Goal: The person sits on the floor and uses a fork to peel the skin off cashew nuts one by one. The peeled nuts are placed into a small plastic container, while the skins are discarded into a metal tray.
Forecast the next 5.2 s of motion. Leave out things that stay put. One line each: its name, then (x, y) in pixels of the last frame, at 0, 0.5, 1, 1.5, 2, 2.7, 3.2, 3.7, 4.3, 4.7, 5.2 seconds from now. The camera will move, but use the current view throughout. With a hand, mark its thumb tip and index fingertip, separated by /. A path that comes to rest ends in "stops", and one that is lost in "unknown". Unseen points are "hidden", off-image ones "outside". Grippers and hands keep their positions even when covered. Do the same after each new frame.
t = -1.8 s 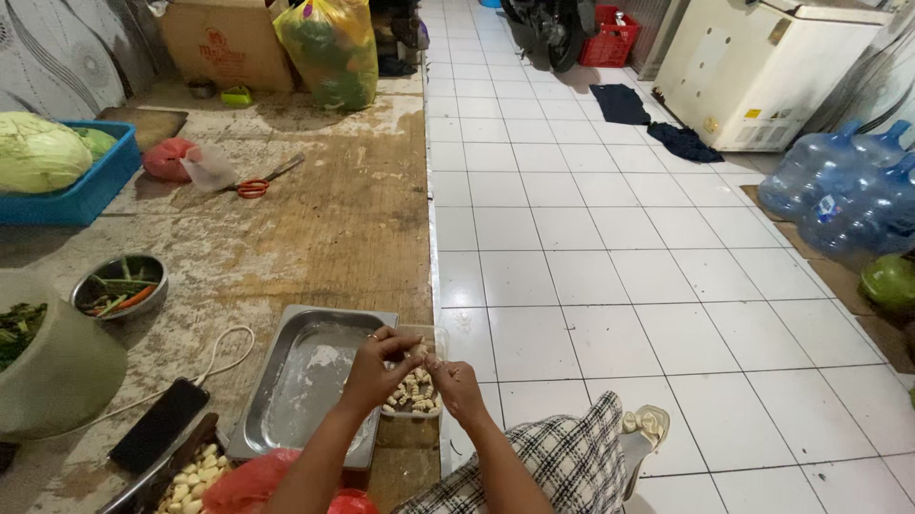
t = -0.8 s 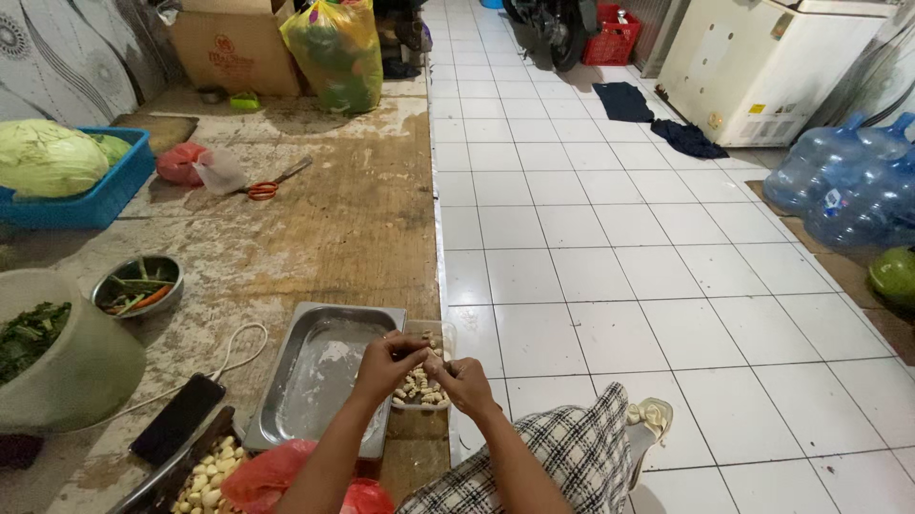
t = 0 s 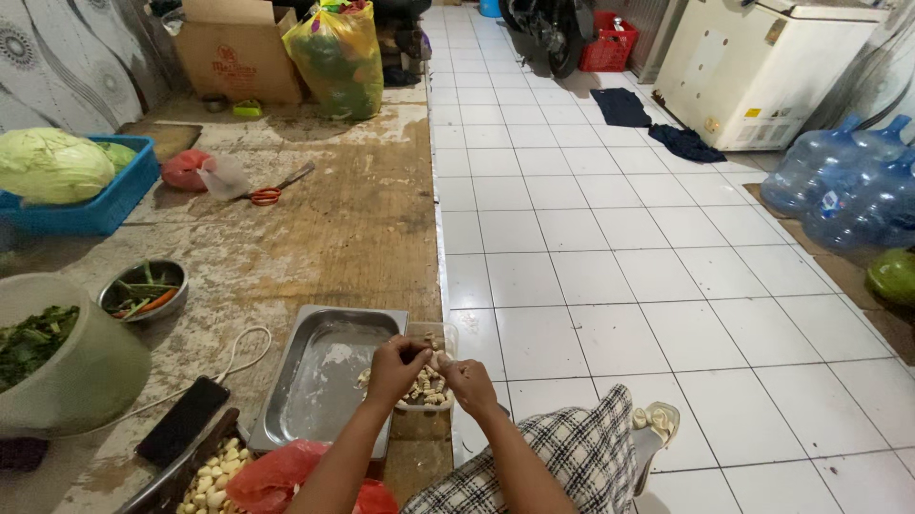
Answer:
cashew nut: (435, 354) (433, 351) (436, 349) (439, 348) (439, 345) (457, 332) hidden hidden hidden hidden hidden
left hand: (429, 352)/(426, 350) (431, 349)/(425, 348) (433, 346)/(429, 344) (437, 344)/(432, 340) (436, 339)/(437, 333) (460, 345)/(456, 335) (460, 334)/(456, 330) (459, 341)/(457, 333) (457, 332)/(452, 327) (455, 329)/(450, 325) (452, 338)/(446, 332)
right hand: (441, 358)/(441, 383) (435, 363)/(443, 387) (439, 354)/(451, 386) (438, 359)/(452, 387) (452, 353)/(452, 380) (486, 339)/(460, 364) (480, 339)/(463, 368) (478, 336)/(465, 369) (474, 338)/(463, 371) (471, 340)/(457, 371) (462, 346)/(453, 374)

